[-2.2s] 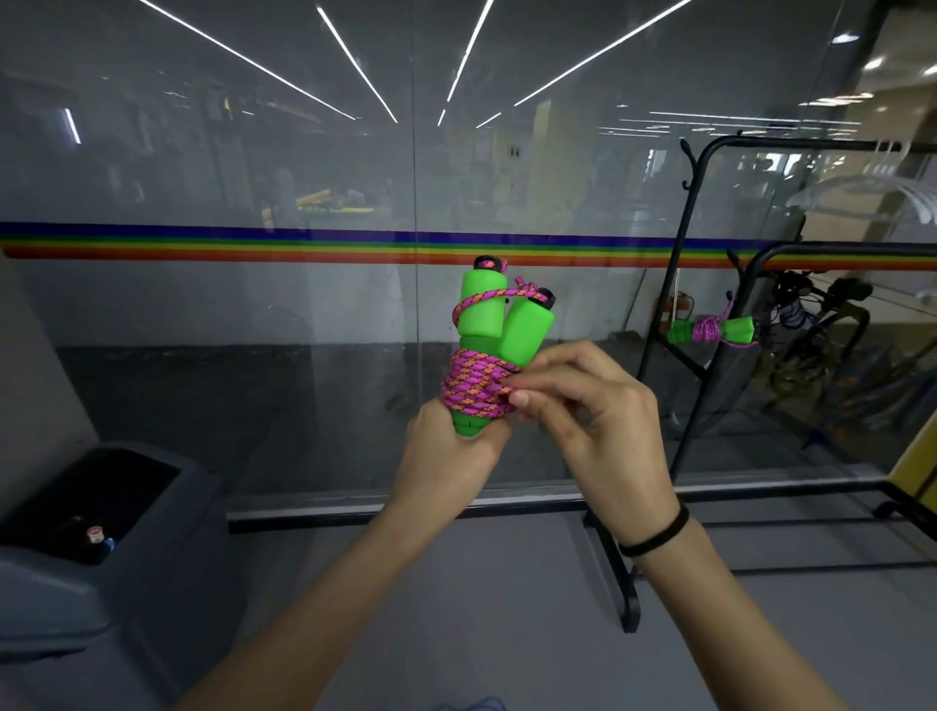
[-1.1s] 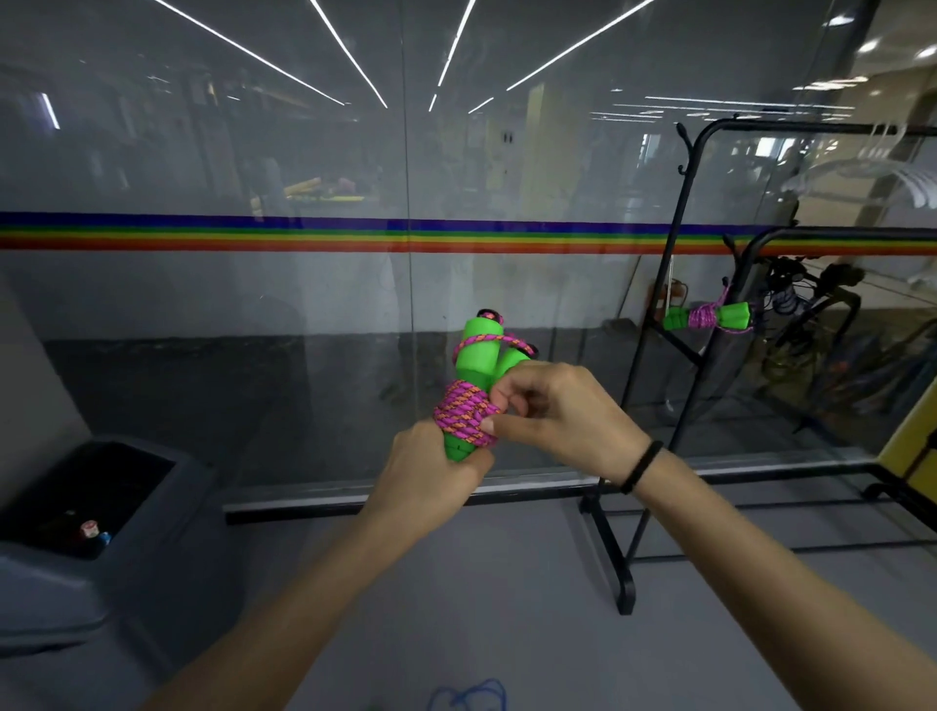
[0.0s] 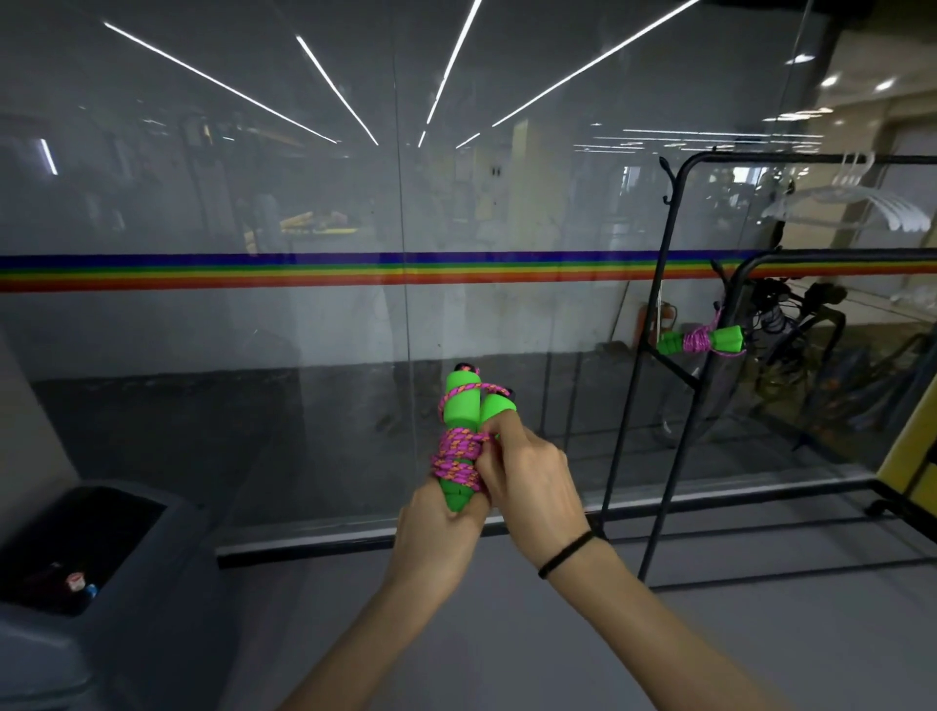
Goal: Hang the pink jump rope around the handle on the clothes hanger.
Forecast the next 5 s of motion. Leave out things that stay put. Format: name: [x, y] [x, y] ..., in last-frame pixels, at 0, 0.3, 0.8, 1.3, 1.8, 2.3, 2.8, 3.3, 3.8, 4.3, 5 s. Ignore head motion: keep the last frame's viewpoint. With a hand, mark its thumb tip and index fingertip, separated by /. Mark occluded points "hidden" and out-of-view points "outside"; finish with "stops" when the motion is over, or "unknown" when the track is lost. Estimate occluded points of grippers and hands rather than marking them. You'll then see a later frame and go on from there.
pink jump rope with green handles: [463, 447] [458, 439] [461, 443] [448, 461] [436, 464] [472, 515] [541, 482] [651, 371] [639, 282] [647, 222] [652, 232]
left hand: [476, 489]/[467, 514] [478, 480]/[461, 510] [479, 479]/[469, 510] [484, 499]/[459, 521] [459, 504]/[491, 494] [486, 528]/[458, 459] [555, 433]/[551, 420] [644, 336]/[646, 333] [634, 256]/[637, 253] [653, 193]/[655, 191] [649, 205]/[651, 206]
right hand: [479, 438]/[485, 430] [480, 432]/[496, 429] [484, 431]/[491, 415] [470, 467]/[493, 461] [548, 396]/[549, 403] [480, 421]/[494, 427] [543, 409]/[553, 410] [645, 340]/[650, 338] [639, 255]/[640, 254] [659, 189]/[656, 191] [665, 200]/[664, 200]

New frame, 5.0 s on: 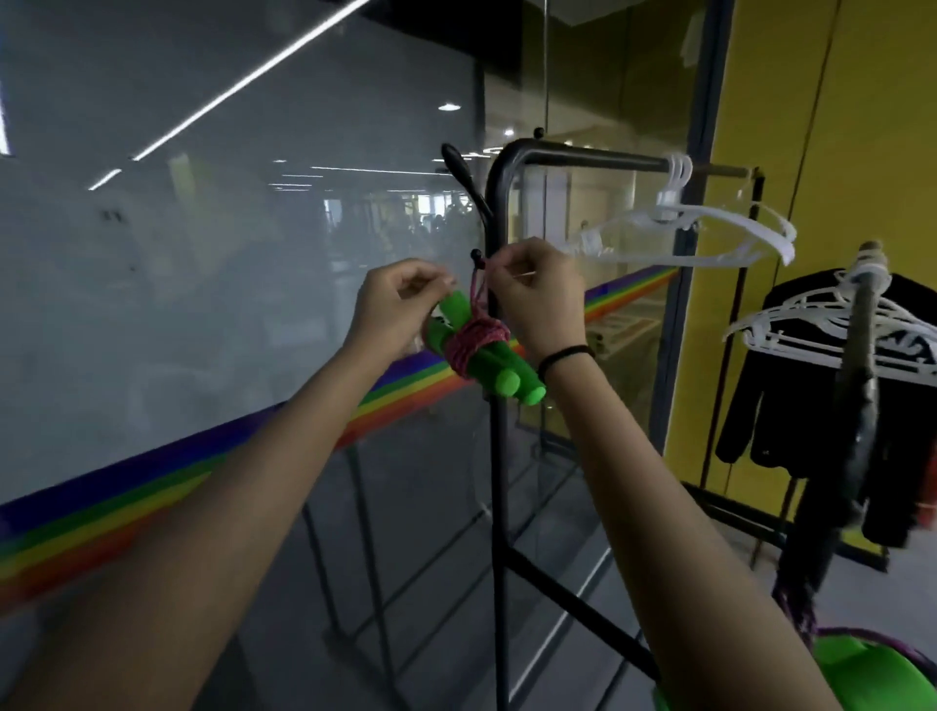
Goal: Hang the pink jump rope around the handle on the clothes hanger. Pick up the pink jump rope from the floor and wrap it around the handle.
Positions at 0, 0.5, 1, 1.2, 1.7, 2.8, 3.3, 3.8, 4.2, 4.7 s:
pink jump rope with green handles: [479, 347] [653, 463] stops

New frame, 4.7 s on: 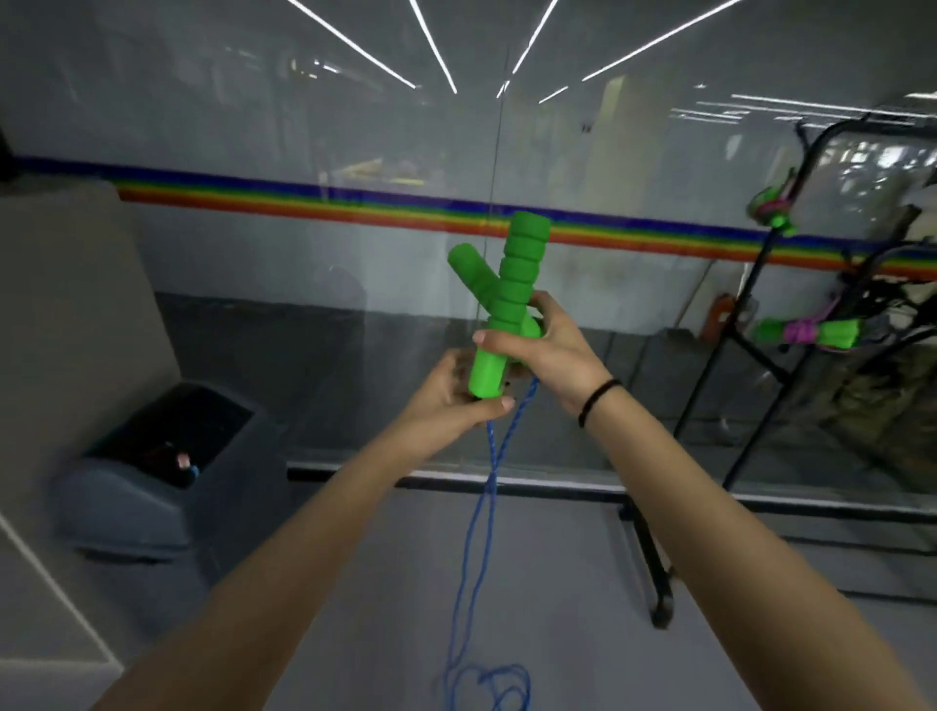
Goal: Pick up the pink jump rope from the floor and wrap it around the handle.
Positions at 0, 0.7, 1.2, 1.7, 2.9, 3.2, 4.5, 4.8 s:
blue jump rope with green handles: [505, 305] [534, 288] [600, 347] [573, 309] [571, 342] [578, 323] [555, 311] [573, 375]
left hand: [509, 405]/[496, 360] [522, 276]/[575, 318] [571, 391]/[606, 274] [585, 373]/[593, 338] [529, 349]/[581, 339] [548, 351]/[578, 346] [558, 352]/[553, 349] [531, 393]/[533, 390]
right hand: [473, 338]/[502, 300] [520, 335]/[531, 271] [618, 377]/[601, 351] [720, 299]/[652, 332] [635, 366]/[635, 381] [626, 348]/[638, 377] [578, 366]/[577, 396] [603, 376]/[605, 375]

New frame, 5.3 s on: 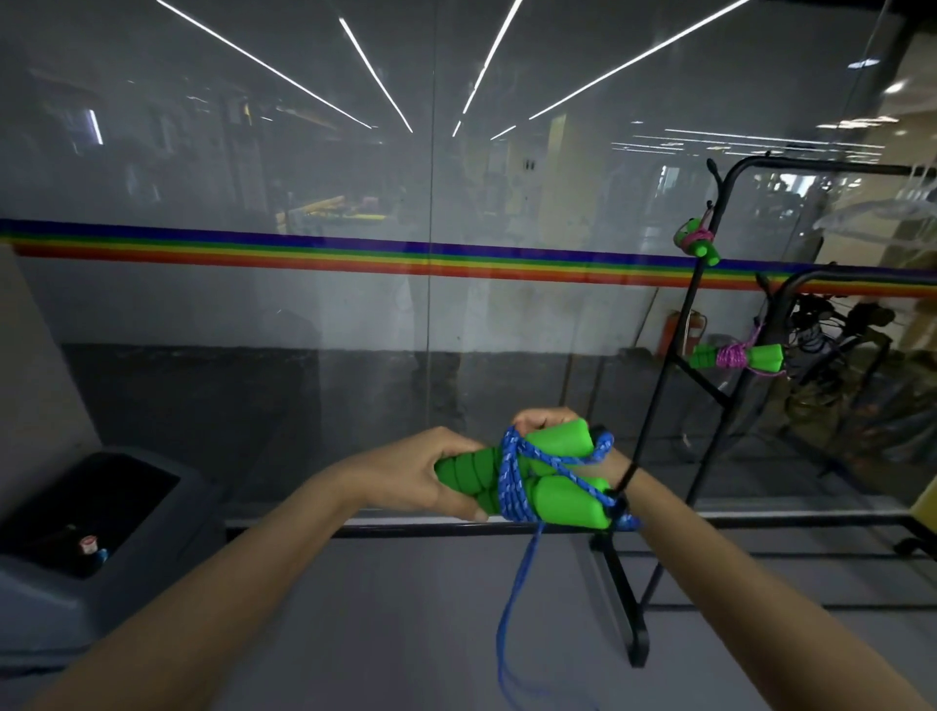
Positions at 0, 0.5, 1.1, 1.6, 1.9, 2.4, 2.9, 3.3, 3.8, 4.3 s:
blue jump rope with green handles: [515, 476] [485, 397] [525, 411] [482, 428] [527, 509] [462, 374] [529, 591] [473, 433] [497, 451] [528, 525]
left hand: [485, 518]/[487, 501] [475, 445]/[472, 430] [514, 461]/[513, 435] [441, 449]/[452, 439] [494, 517]/[481, 506] [467, 420]/[451, 410] [484, 596]/[489, 580] [485, 483]/[475, 472] [491, 492]/[470, 480] [502, 584]/[497, 554]
right hand: [510, 462]/[514, 445] [510, 463]/[528, 501] [552, 431]/[560, 447] [511, 478]/[536, 492] [527, 436]/[531, 436] [507, 466]/[517, 498] [531, 456]/[533, 459] [531, 470]/[538, 505] [532, 457]/[537, 452] [526, 456]/[532, 460]

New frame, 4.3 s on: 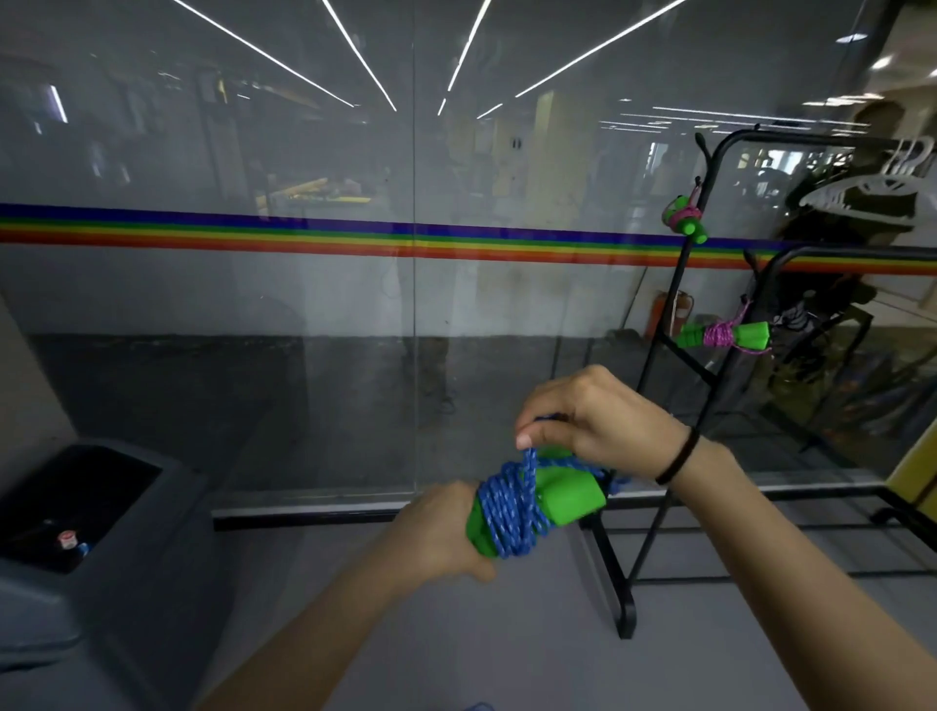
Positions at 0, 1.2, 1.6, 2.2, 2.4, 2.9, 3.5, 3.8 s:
blue jump rope with green handles: [514, 509] [488, 413] [497, 427] [490, 443] [485, 440] [467, 438] [464, 487] [462, 471]
left hand: [488, 568]/[482, 538] [514, 441]/[503, 411] [539, 452]/[528, 421] [525, 480]/[498, 439] [517, 477]/[488, 440] [482, 469]/[465, 440] [485, 518]/[461, 488] [477, 499]/[483, 493]
right hand: [510, 438]/[516, 442] [551, 415]/[551, 416] [522, 432]/[520, 415] [515, 460]/[526, 446] [509, 460]/[517, 445] [497, 455]/[497, 443] [486, 509]/[497, 500] [488, 472]/[497, 465]

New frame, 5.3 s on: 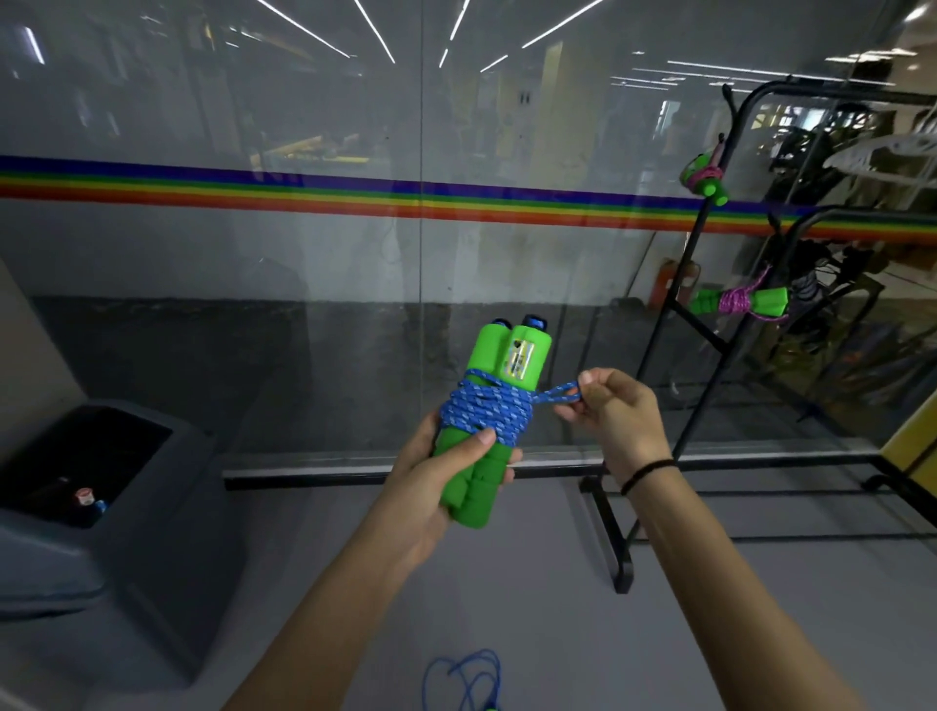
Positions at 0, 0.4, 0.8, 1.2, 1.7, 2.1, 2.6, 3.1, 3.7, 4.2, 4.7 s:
blue jump rope with green handles: [489, 412] [493, 469] [482, 481] [435, 492] [520, 481] [588, 427] [681, 311] [726, 252] [738, 288] stops
left hand: [498, 445]/[498, 410] [494, 482]/[497, 465] [523, 523]/[495, 431] [462, 515]/[443, 445] [527, 460]/[503, 419] [597, 371]/[601, 361] [687, 267]/[696, 261] [757, 202]/[763, 201] [755, 255]/[763, 249] [649, 308]/[660, 309] [480, 414]/[493, 411]
right hand: [583, 376]/[580, 383] [535, 416]/[538, 425] [496, 429]/[509, 437] [525, 434]/[539, 448] [515, 385]/[523, 393] [593, 345]/[598, 347] [702, 275]/[709, 265] [779, 204]/[777, 201] [783, 263]/[781, 263] [686, 322]/[688, 322] [531, 418]/[535, 420]

